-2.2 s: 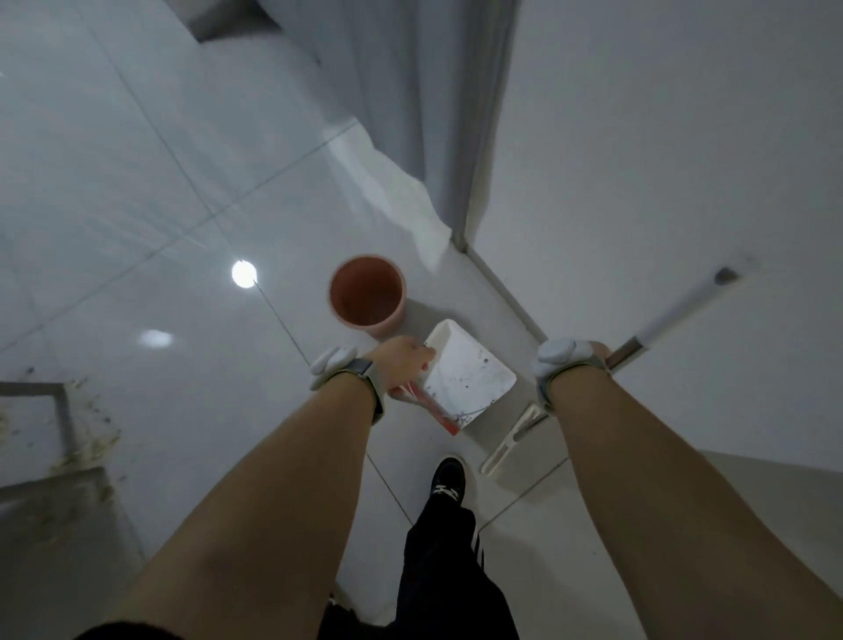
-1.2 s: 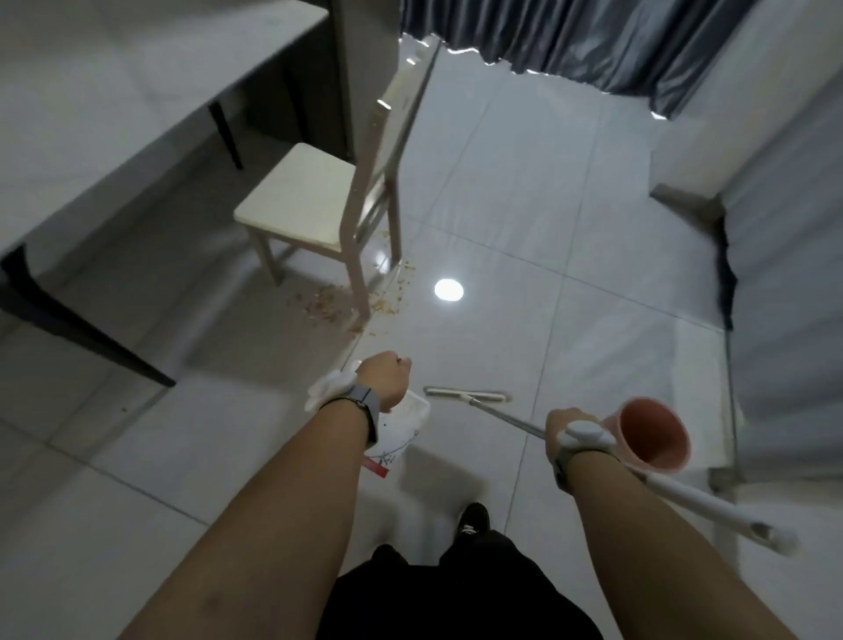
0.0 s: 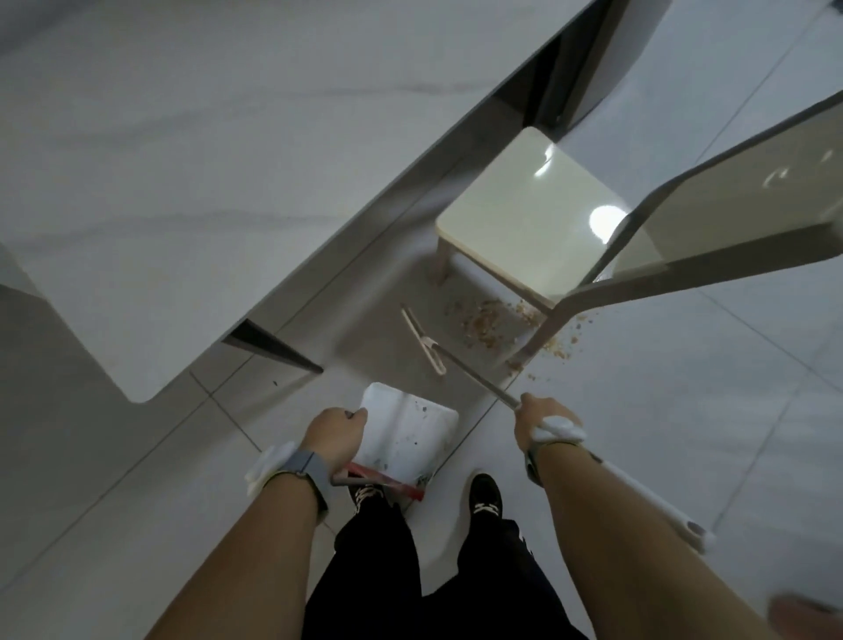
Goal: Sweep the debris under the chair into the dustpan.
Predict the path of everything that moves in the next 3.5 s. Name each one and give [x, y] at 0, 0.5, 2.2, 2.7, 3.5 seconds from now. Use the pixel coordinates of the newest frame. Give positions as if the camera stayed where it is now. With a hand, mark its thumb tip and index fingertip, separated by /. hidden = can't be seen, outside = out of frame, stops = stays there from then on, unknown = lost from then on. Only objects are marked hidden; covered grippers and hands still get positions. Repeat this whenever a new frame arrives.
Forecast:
white dustpan with red trim: [399, 439] [352, 397] [438, 366] [452, 355] [429, 377]
long-handled white broom: [516, 405] [488, 415] [497, 352] [522, 359] [495, 425]
left hand: [361, 410]/[346, 434] [356, 397]/[337, 419] [428, 351]/[415, 369] [448, 351]/[435, 368] [422, 370]/[405, 382]
right hand: [526, 408]/[527, 410] [497, 428]/[497, 429] [503, 368]/[507, 365] [524, 376]/[526, 366] [504, 451]/[500, 445]

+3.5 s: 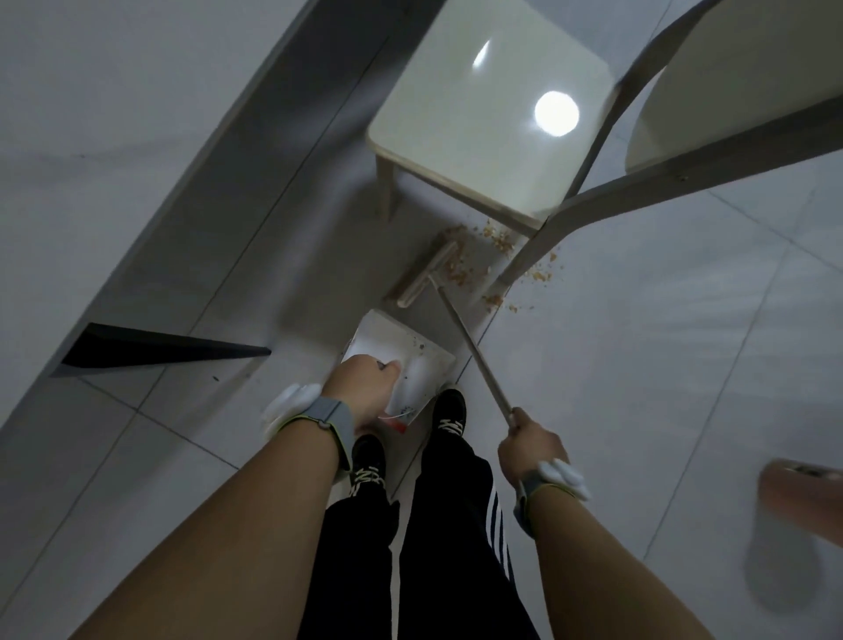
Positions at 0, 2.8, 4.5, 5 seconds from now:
white dustpan with red trim: [406, 368] [459, 375] [462, 386] [469, 384]
long-handled white broom: [498, 396] [559, 433] [564, 424] [534, 448]
left hand: [394, 359]/[374, 387] [447, 365]/[444, 389] [467, 332]/[455, 351] [467, 332]/[455, 360]
right hand: [516, 428]/[508, 418] [560, 458]/[558, 454] [569, 438]/[563, 443] [544, 461]/[538, 460]

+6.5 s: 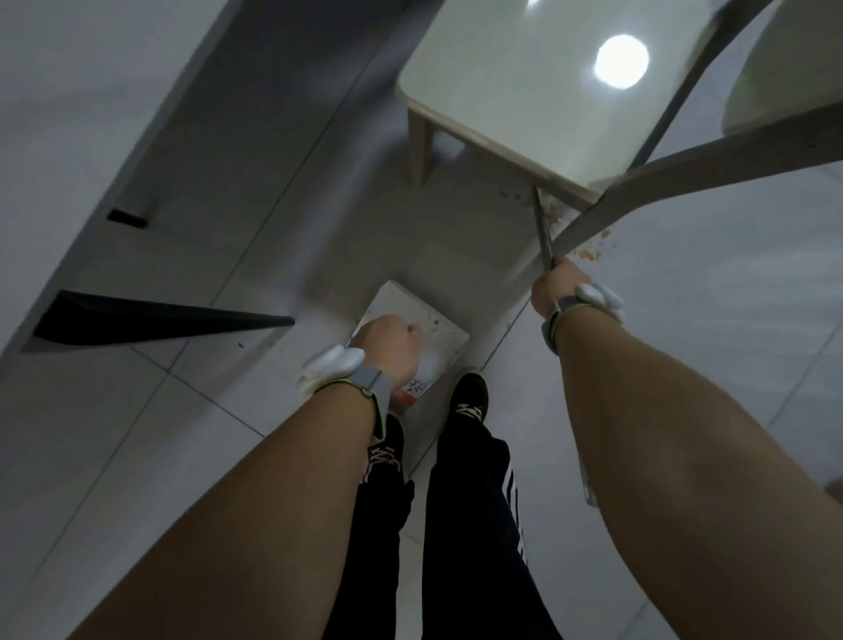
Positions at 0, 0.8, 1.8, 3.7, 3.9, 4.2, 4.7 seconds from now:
white dustpan with red trim: [419, 340] [417, 336] [410, 343] [401, 386] [407, 388] [401, 402] [381, 406]
long-handled white broom: [548, 257] [527, 260] [533, 276] [521, 364] [507, 399] [525, 469] [507, 449]
left hand: [408, 327]/[400, 358] [401, 328]/[397, 356] [403, 333]/[391, 364] [395, 365]/[373, 406] [396, 356]/[377, 395] [390, 365]/[369, 410] [366, 369]/[345, 395]
right hand: [545, 289]/[548, 274] [526, 279]/[528, 273] [539, 303]/[539, 297] [511, 386]/[514, 386] [506, 416]/[510, 414] [531, 496]/[532, 488] [501, 475]/[506, 470]

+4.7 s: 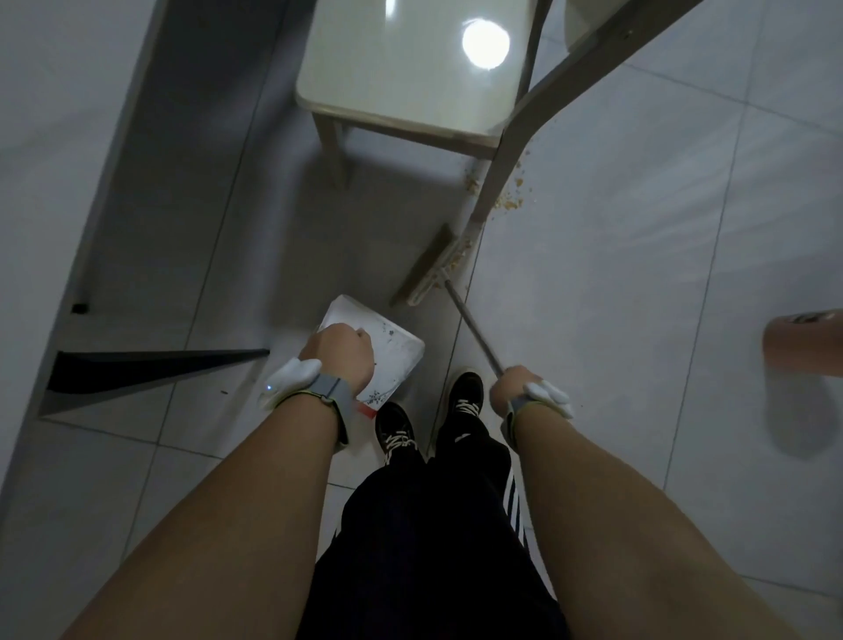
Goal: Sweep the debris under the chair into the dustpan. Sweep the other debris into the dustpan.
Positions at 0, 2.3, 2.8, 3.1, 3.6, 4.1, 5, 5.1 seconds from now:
white dustpan with red trim: [378, 352] [481, 309] [459, 322] [463, 324] [470, 328] [659, 316] outside outside
long-handled white broom: [497, 366] [589, 352] [578, 372] [541, 379] [570, 393] [771, 352] outside outside
left hand: [355, 322]/[344, 355] [463, 281]/[453, 296] [446, 293]/[430, 314] unknown
right hand: [499, 386]/[503, 385] [594, 375]/[589, 377] [587, 383]/[584, 394] [548, 400]/[544, 403] [568, 417]/[575, 414] [780, 383]/[765, 400] outside outside

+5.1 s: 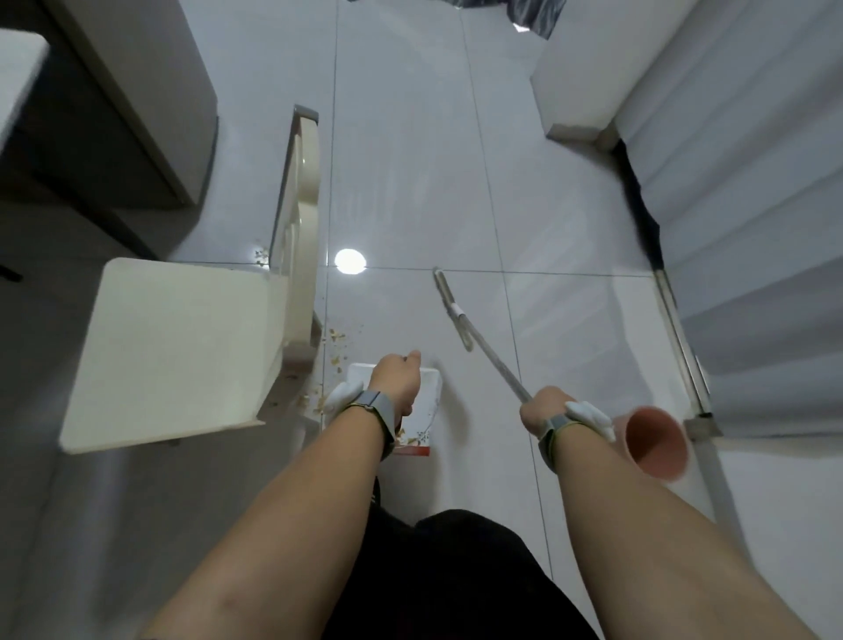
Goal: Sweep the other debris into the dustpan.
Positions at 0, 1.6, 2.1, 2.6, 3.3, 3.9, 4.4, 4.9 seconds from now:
white dustpan with red trim: [415, 409] [407, 393] [388, 433] [379, 443] [386, 463] [395, 437] [393, 458] [380, 462]
long-handled white broom: [519, 389] [440, 358] [399, 385] [454, 397] [463, 395] [457, 389] [434, 417] [462, 397]
left hand: [412, 350]/[414, 373] [374, 380]/[388, 395] [364, 425]/[383, 445] [360, 435]/[379, 459] [361, 461]/[378, 480] [368, 442]/[381, 463] [356, 462]/[376, 487] [357, 462]/[367, 489]
right hand: [534, 409]/[537, 418] [455, 369]/[456, 369] [411, 390]/[416, 393] [466, 400]/[475, 407] [476, 395]/[483, 403] [467, 395]/[469, 395] [443, 422]/[451, 425] [477, 401]/[480, 404]

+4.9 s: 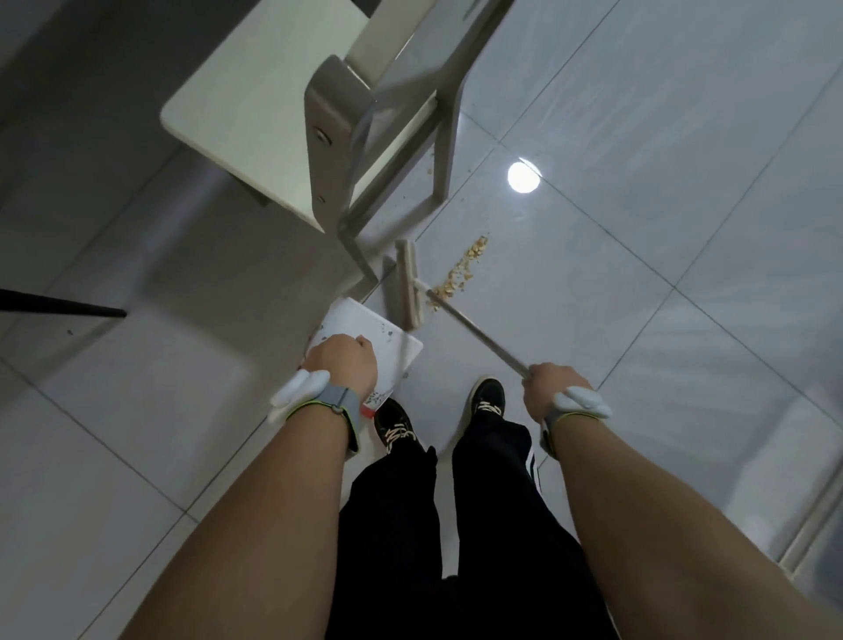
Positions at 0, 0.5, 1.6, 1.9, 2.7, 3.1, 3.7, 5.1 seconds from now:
white dustpan with red trim: [379, 352] [417, 344] [505, 293] [497, 299] [480, 307] [488, 299] [491, 307] [434, 326]
long-handled white broom: [519, 367] [577, 350] [584, 317] [589, 320] [596, 331] [583, 312] [566, 376] [518, 373]
left hand: [357, 332]/[348, 365] [397, 337]/[392, 367] [490, 273]/[475, 305] [480, 273]/[465, 303] [461, 276]/[446, 310] [474, 260]/[455, 283] [479, 261]/[471, 267] [414, 291]/[401, 321]
right hand: [531, 385]/[531, 390] [594, 373]/[594, 376] [600, 336]/[592, 343] [595, 328]/[593, 340] [605, 342]/[603, 353] [585, 332]/[584, 335] [589, 391]/[575, 391] [547, 405]/[532, 397]

